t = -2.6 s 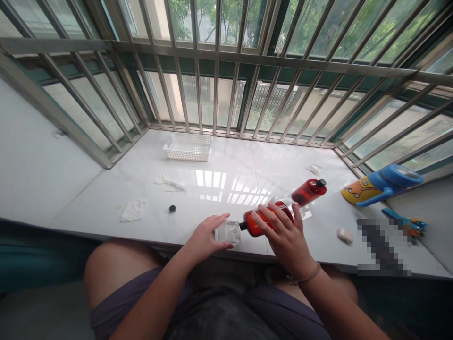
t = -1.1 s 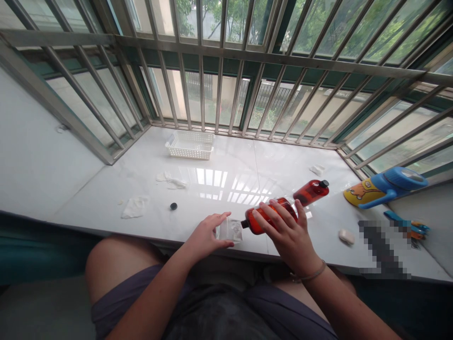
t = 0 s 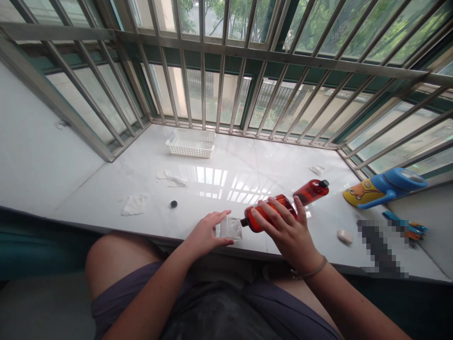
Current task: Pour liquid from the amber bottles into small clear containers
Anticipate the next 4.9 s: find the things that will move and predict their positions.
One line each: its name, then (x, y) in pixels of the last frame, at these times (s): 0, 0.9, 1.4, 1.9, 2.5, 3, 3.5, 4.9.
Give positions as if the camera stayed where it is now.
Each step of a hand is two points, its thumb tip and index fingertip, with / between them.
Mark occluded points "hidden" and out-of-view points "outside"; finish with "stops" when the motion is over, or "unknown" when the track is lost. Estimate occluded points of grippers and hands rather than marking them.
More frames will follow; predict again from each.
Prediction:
amber bottle: (268, 213) (265, 212) (261, 211) (258, 211) (256, 209) (257, 206) (255, 220) (258, 220)
small clear square container: (230, 229) (230, 229) (229, 228) (228, 229) (227, 229) (227, 230) (222, 227) (219, 214)
left hand: (232, 243)/(231, 211) (233, 244)/(232, 211) (233, 244)/(232, 211) (233, 243)/(231, 211) (234, 244)/(231, 211) (233, 245)/(230, 211) (226, 241)/(225, 214) (218, 226)/(216, 202)
right hand: (269, 219)/(253, 211) (264, 217)/(248, 213) (261, 217)/(244, 214) (262, 216)/(243, 213) (263, 214)/(242, 210) (263, 212)/(243, 209) (258, 224)/(257, 207) (250, 227)/(261, 207)

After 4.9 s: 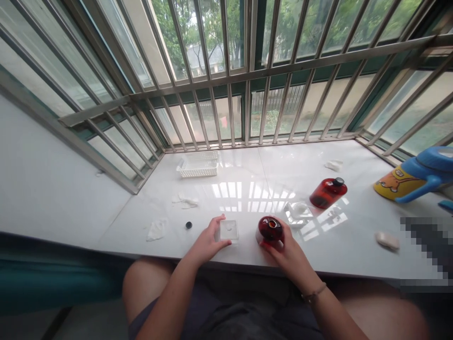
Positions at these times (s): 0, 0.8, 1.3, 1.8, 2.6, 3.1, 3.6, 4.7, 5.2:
black bottle cap: (188, 225) (188, 223) (259, 254) (270, 223) stops
small white container lid: (193, 203) (193, 203) (193, 203) (193, 203) (193, 203) (193, 203) (193, 203) (189, 200) (215, 216)
left hand: (231, 243)/(226, 219) (193, 224)/(193, 221) (260, 251)/(254, 242) (278, 254)/(261, 217) (278, 239)/(269, 216) (276, 240)/(269, 216) (273, 249)/(258, 211) (194, 198)/(193, 196) (218, 218)/(219, 215)
right hand: (263, 241)/(272, 218) (299, 263)/(297, 244) (267, 266)/(257, 251) (276, 229)/(269, 220) (278, 237)/(286, 222) (279, 241)/(288, 225) (279, 245)/(285, 233) (278, 248)/(284, 237) (279, 245)/(289, 231)

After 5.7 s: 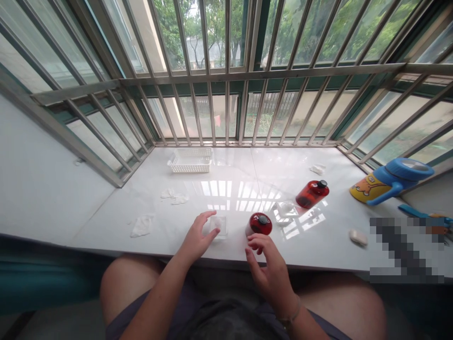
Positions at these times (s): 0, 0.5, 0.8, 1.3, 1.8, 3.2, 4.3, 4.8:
amber bottle: (312, 194) (312, 194) (312, 194) (312, 194) (312, 194) (312, 194) (259, 182) (222, 186)
small white container lid: (215, 222) (220, 227) stops
left hand: (219, 229)/(217, 215) (225, 238)/(223, 220) (226, 241)/(222, 221) (227, 241)/(222, 221) (227, 241)/(222, 221) (225, 237)/(224, 225) (228, 240)/(223, 225) (228, 240)/(223, 226)
right hand: (250, 250)/(249, 243) (225, 240)/(221, 228) (228, 244)/(227, 239) (227, 250)/(230, 240) (227, 252)/(233, 244) (225, 231)/(229, 228) (257, 175)/(263, 167) (283, 213)/(287, 200)

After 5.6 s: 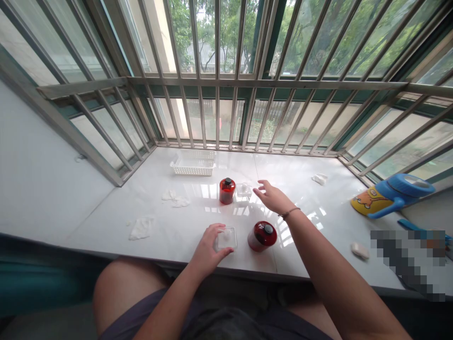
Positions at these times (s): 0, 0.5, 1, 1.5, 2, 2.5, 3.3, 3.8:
amber bottle: (262, 236) (266, 235) (300, 205) (303, 192) (309, 195) stops
amber bottle: (226, 191) (226, 191) (226, 191) (226, 191) (226, 190) (230, 216) (234, 238) (235, 238)
small clear square container: (226, 240) (240, 227) (278, 196) stops
black bottle cap: (268, 229) (269, 230) (308, 195) (311, 183) (318, 185) stops
small white container lid: (226, 236) (241, 223) (279, 191) (280, 187) stops
left hand: (231, 248)/(226, 231) (246, 234)/(242, 219) (281, 203)/(278, 190) (275, 219)/(280, 212) (236, 191)/(224, 173) (235, 209)/(238, 206) (247, 242)/(234, 222) (239, 231)/(238, 224)
right hand: (254, 190)/(257, 184) (260, 245)/(263, 222) (290, 205)/(307, 193) (293, 193)/(309, 182) (302, 200)/(329, 188) (264, 248)/(269, 233) (230, 248)/(239, 224) (228, 248)/(238, 225)

